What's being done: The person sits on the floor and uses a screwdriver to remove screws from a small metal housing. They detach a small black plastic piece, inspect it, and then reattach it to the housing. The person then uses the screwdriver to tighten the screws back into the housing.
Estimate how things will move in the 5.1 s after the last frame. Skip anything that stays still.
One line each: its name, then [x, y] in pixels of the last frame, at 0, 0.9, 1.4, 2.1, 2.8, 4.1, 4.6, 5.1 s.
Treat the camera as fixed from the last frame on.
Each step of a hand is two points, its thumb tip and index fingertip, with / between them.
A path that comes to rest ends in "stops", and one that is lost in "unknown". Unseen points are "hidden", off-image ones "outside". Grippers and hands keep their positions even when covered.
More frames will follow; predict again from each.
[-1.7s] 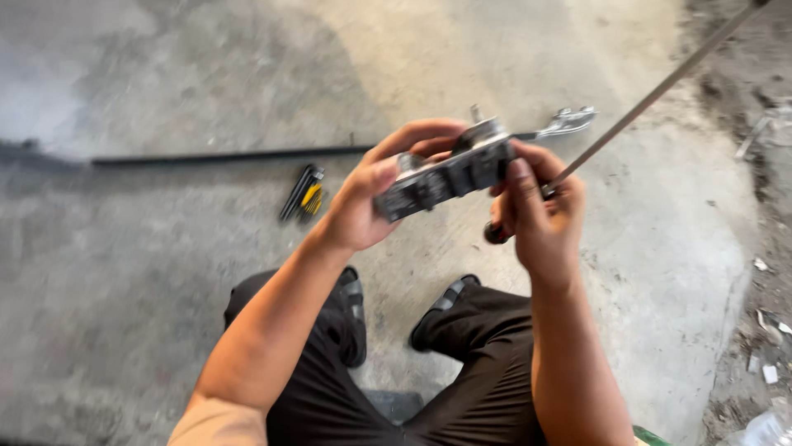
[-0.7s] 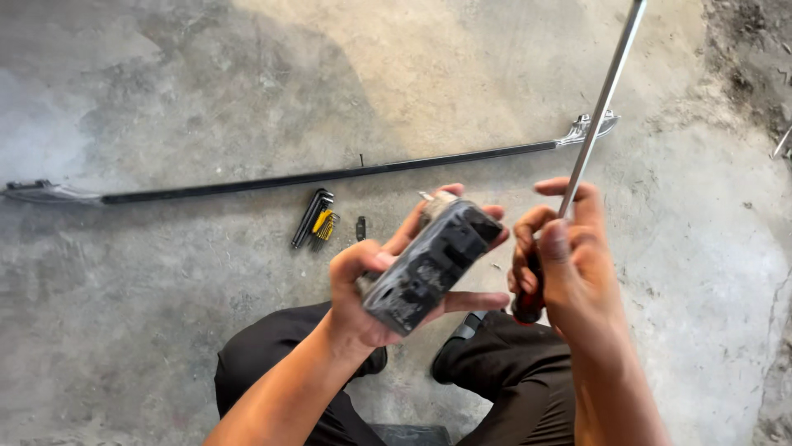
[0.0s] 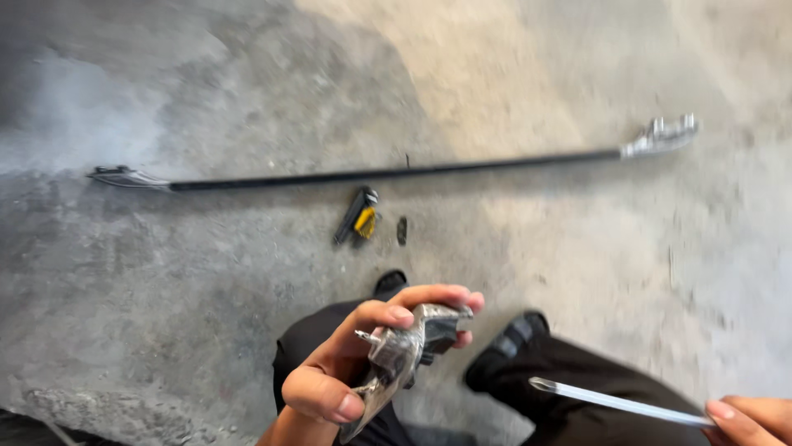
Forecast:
gray and black metal housing: [406, 352] outside outside outside outside [506, 442] [507, 427] [508, 427]
long screwdriver with red and black handle: [699, 422] outside outside outside outside hidden hidden outside
left hand: [353, 412]/[408, 302] outside/[534, 433] outside outside outside outside/[524, 434] outside/[525, 421] outside/[521, 418]
right hand: [698, 421]/[703, 397] outside outside outside outside unknown

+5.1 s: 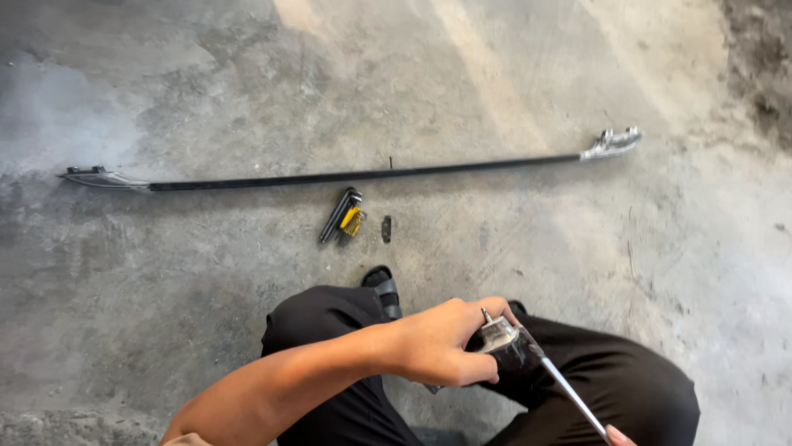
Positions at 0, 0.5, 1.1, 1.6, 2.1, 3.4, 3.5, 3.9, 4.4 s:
gray and black metal housing: [505, 343] [502, 345] [497, 320] [495, 345] [499, 344] [512, 286] [520, 296] [504, 286] [493, 288]
long screwdriver with red and black handle: [604, 434] outside [622, 445] [594, 432] [594, 432] outside outside outside outside
left hand: [490, 372]/[515, 339] [489, 369]/[519, 340] [509, 341]/[525, 319] [504, 369]/[520, 343] [509, 366]/[523, 348] [517, 292]/[536, 262] [523, 297]/[541, 267] [511, 288]/[527, 262] [498, 297]/[514, 272]
right hand: [579, 438]/[577, 406] outside/[596, 415] outside outside/[596, 427] outside/[594, 416] outside outside [737, 310]/[718, 302] [720, 312]/[697, 306]

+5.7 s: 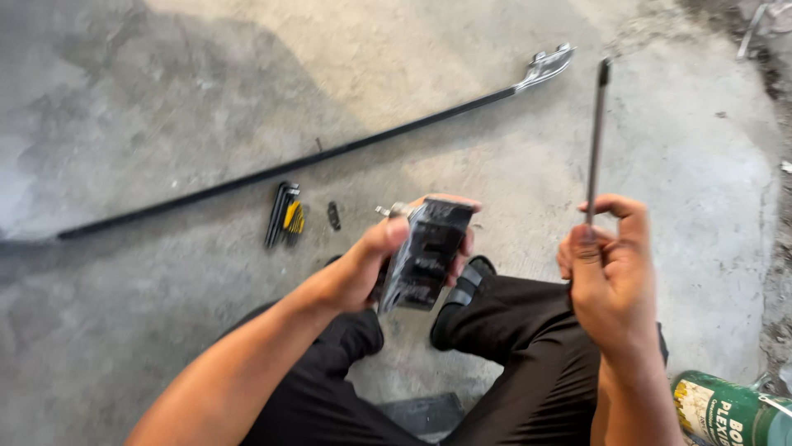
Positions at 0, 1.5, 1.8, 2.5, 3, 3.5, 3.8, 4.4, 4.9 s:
gray and black metal housing: [424, 253] [411, 301] [411, 301] [401, 297] [403, 294] [400, 295] [404, 297] [394, 278] [394, 277]
long screwdriver with red and black handle: [590, 211] [530, 344] [534, 352] [537, 345] [531, 334] [544, 337] [528, 358] [536, 314] [549, 315]
left hand: [413, 224]/[476, 203] [400, 272]/[453, 286] [402, 269]/[451, 287] [395, 248]/[437, 284] [405, 249]/[439, 290] [422, 294]/[433, 291] [419, 312]/[426, 305] [414, 298]/[424, 286] [414, 300]/[423, 276]
right hand: [574, 230]/[583, 214] [563, 405]/[544, 348] [571, 412]/[544, 350] [569, 391]/[544, 334] [571, 375]/[543, 323] [589, 396]/[558, 338] [567, 422]/[535, 358] [578, 362]/[539, 317] [565, 346]/[556, 312]

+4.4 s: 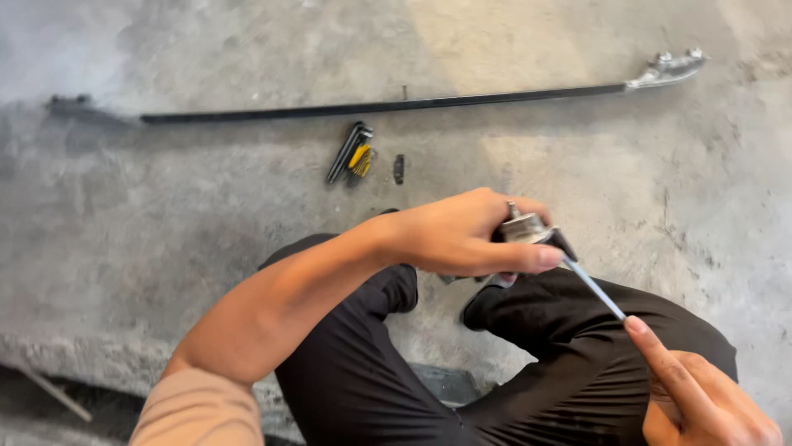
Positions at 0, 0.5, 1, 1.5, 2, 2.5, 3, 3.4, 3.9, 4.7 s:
gray and black metal housing: [522, 240] [522, 239] [524, 233] [477, 112] [467, 117] [476, 127] [482, 120] [487, 125] [465, 141] [488, 171]
long screwdriver with red and black handle: [626, 322] [620, 329] [617, 311] [605, 181] [587, 171] [588, 179] [575, 191] [583, 199] [632, 191] [585, 221]
left hand: [554, 263]/[543, 258] [548, 267]/[548, 248] [547, 255]/[540, 241] [511, 102]/[509, 113] [497, 103]/[491, 108] [504, 102]/[493, 109] [490, 77]/[488, 93] [476, 69]/[483, 102] [442, 55]/[470, 87] [502, 111]/[488, 111]
right hand: [659, 382]/[633, 326] [628, 364]/[629, 328] [631, 354]/[620, 305] [609, 214]/[621, 198] [598, 197]/[587, 154] [620, 228]/[579, 162] [606, 235]/[574, 174] [610, 244]/[582, 183] [642, 229]/[633, 177] [601, 235]/[579, 200]

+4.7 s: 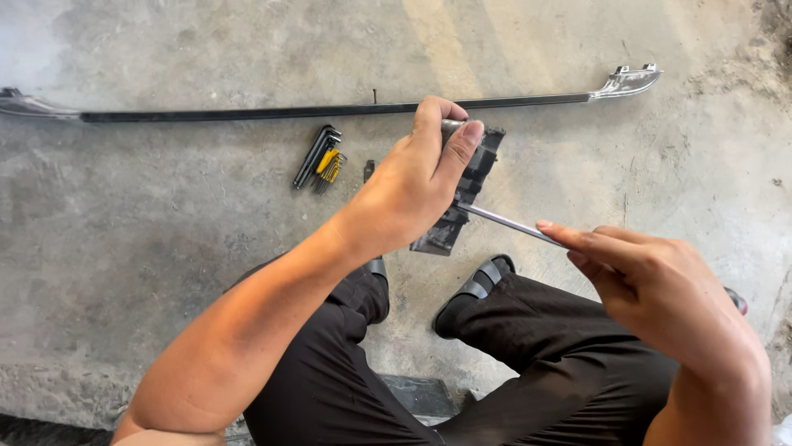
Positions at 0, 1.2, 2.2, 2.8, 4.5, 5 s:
gray and black metal housing: [458, 188] [454, 170] [430, 71] [389, 136] [388, 139] [298, 158]
long screwdriver with red and black handle: [553, 239] [552, 230] [481, 202] [454, 207] [465, 207] [465, 207]
left hand: [472, 129]/[457, 126] [462, 115]/[462, 130] [432, 76]/[418, 33] [397, 132]/[405, 113] [385, 141]/[395, 118] [292, 152]/[305, 139]
right hand: [568, 254]/[547, 218] [561, 257]/[530, 217] [477, 207]/[475, 203] [454, 211]/[454, 211] [361, 263]/[344, 271] [367, 286]/[354, 287]

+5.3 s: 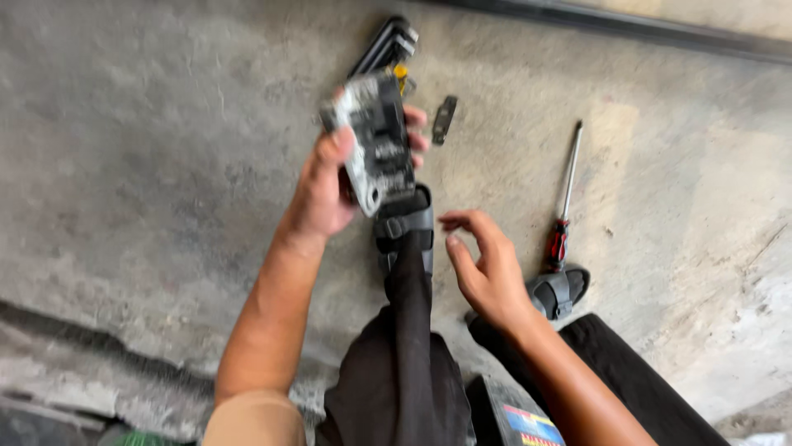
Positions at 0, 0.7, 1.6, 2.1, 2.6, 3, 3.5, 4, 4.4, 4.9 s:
gray and black metal housing: [374, 140] [391, 198] hidden hidden hidden hidden hidden hidden hidden hidden
left hand: [348, 136]/[398, 85] [312, 160]/[464, 51] unknown
right hand: [451, 251]/[444, 231] [645, 48]/[646, 7] unknown

